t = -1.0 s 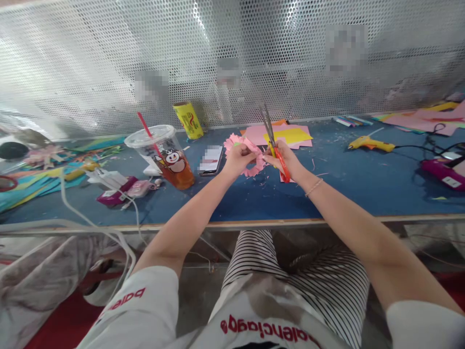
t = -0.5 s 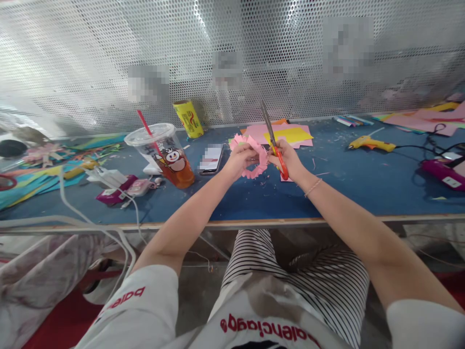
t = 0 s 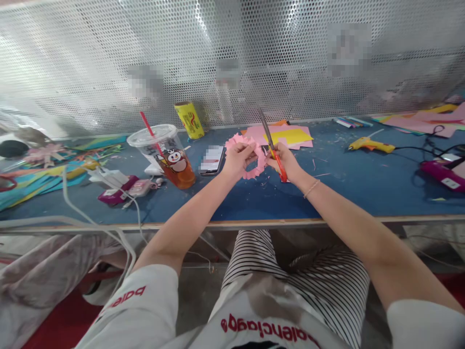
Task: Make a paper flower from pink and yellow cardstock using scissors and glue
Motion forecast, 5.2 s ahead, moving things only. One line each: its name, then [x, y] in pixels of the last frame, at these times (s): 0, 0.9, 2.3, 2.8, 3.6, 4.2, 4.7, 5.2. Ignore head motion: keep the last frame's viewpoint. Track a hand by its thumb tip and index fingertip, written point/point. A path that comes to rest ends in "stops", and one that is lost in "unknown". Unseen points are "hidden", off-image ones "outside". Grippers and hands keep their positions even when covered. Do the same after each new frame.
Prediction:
scissors with orange and yellow handles: [272, 147] [268, 155] [268, 150] [267, 154] [265, 154] [269, 149] [272, 147] [280, 142]
left hand: [256, 143]/[251, 150] [254, 141]/[249, 149] [253, 139]/[248, 147] [251, 139]/[248, 144] [253, 139]/[250, 146] [250, 138]/[247, 146] [253, 142]/[247, 149] [265, 158]/[260, 159]

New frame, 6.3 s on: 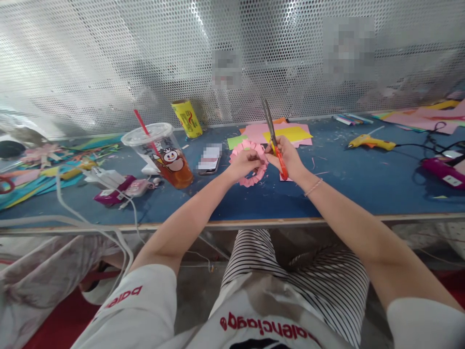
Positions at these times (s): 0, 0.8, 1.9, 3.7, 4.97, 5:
pink fringed paper flower ring: [249, 163] [250, 163] [236, 150] [242, 152] [234, 152] [234, 152]
scissors with orange and yellow handles: [275, 142] [274, 142] [265, 148] [265, 150] stops
left hand: [264, 163]/[261, 163] [264, 163]/[261, 164] [249, 137]/[242, 148] [254, 139]/[248, 148] [252, 141]/[244, 151] [252, 141]/[245, 151]
right hand: [262, 156]/[271, 147] [263, 157]/[271, 149] [257, 159]/[269, 157] stops

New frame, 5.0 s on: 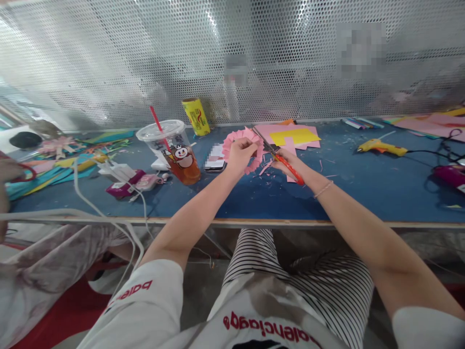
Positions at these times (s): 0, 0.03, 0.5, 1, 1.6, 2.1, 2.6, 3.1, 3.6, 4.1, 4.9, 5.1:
pink fringed paper flower ring: [243, 151] [243, 151] [244, 152] [245, 152] [252, 159] [256, 153] [253, 155] [250, 149] [251, 151] [252, 151] [244, 148] [245, 149]
scissors with orange and yellow handles: [273, 152] [273, 152] [274, 153] [276, 149] [280, 146] [287, 143] [285, 142] [275, 150] [274, 151] [273, 148] [273, 151] [273, 151]
left hand: [262, 141]/[253, 151] [262, 141]/[254, 151] [262, 141]/[254, 151] [263, 144]/[257, 151] [269, 167]/[265, 168] [272, 156]/[265, 162] [271, 151]/[267, 154] [260, 138]/[253, 146] [264, 139]/[256, 148] [264, 141]/[257, 147] [261, 142]/[254, 148] [261, 144]/[255, 149]

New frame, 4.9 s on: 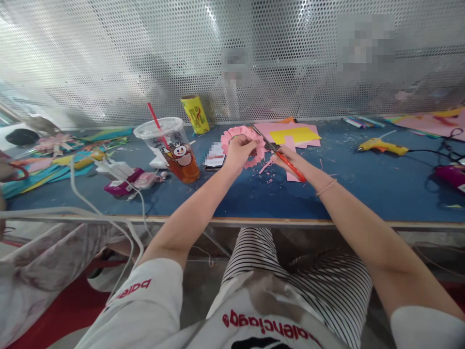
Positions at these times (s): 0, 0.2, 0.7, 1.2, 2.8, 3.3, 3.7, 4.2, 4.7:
pink fringed paper flower ring: [243, 146] [244, 147] [246, 146] [245, 146] [244, 147] [245, 150] [250, 154] [253, 157] [252, 152]
scissors with orange and yellow handles: [273, 149] [273, 150] [273, 151] [274, 150] [278, 147] [291, 133] [281, 141] [276, 146] [282, 142]
left hand: [260, 141]/[254, 146] [261, 142]/[255, 147] [260, 143]/[253, 147] [259, 141]/[253, 146] [260, 141]/[254, 146] [262, 146]/[259, 147] [265, 157]/[262, 155] [266, 164]/[266, 165] [268, 150]/[262, 150]
right hand: [269, 159]/[278, 159] [269, 159]/[277, 159] [268, 160]/[280, 159] [268, 160]/[281, 157] [271, 154]/[284, 154] [280, 142]/[288, 147] [271, 152]/[281, 150] [271, 159]/[279, 152] [276, 158]/[281, 149]

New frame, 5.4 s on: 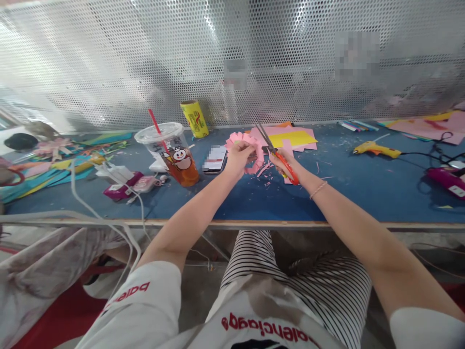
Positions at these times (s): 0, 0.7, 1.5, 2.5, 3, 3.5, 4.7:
pink fringed paper flower ring: [245, 152] [255, 153] [248, 156] [243, 151] stops
scissors with orange and yellow handles: [272, 149] [280, 147] [281, 144] [271, 153] stops
left hand: [259, 144]/[252, 151] [267, 150]/[261, 151] [263, 147]/[257, 153] [258, 141]/[252, 152] stops
right hand: [266, 158]/[276, 160] [270, 160]/[277, 151] [270, 157]/[280, 152] [266, 167]/[273, 160] [268, 167]/[275, 160] stops

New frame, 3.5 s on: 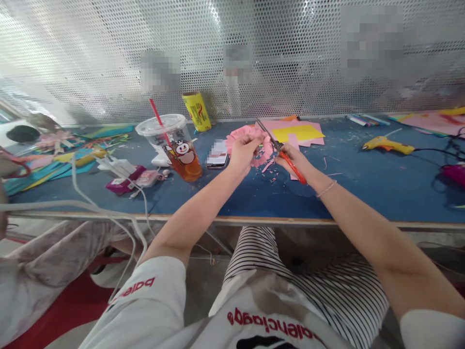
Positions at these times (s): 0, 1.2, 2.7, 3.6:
pink fringed paper flower ring: [250, 144] [251, 146] [249, 146] [263, 151]
scissors with orange and yellow handles: [277, 146] [276, 146] hidden [290, 137]
left hand: [265, 135]/[257, 146] [265, 137]/[257, 145] [263, 136]/[258, 142] [277, 153]/[268, 149]

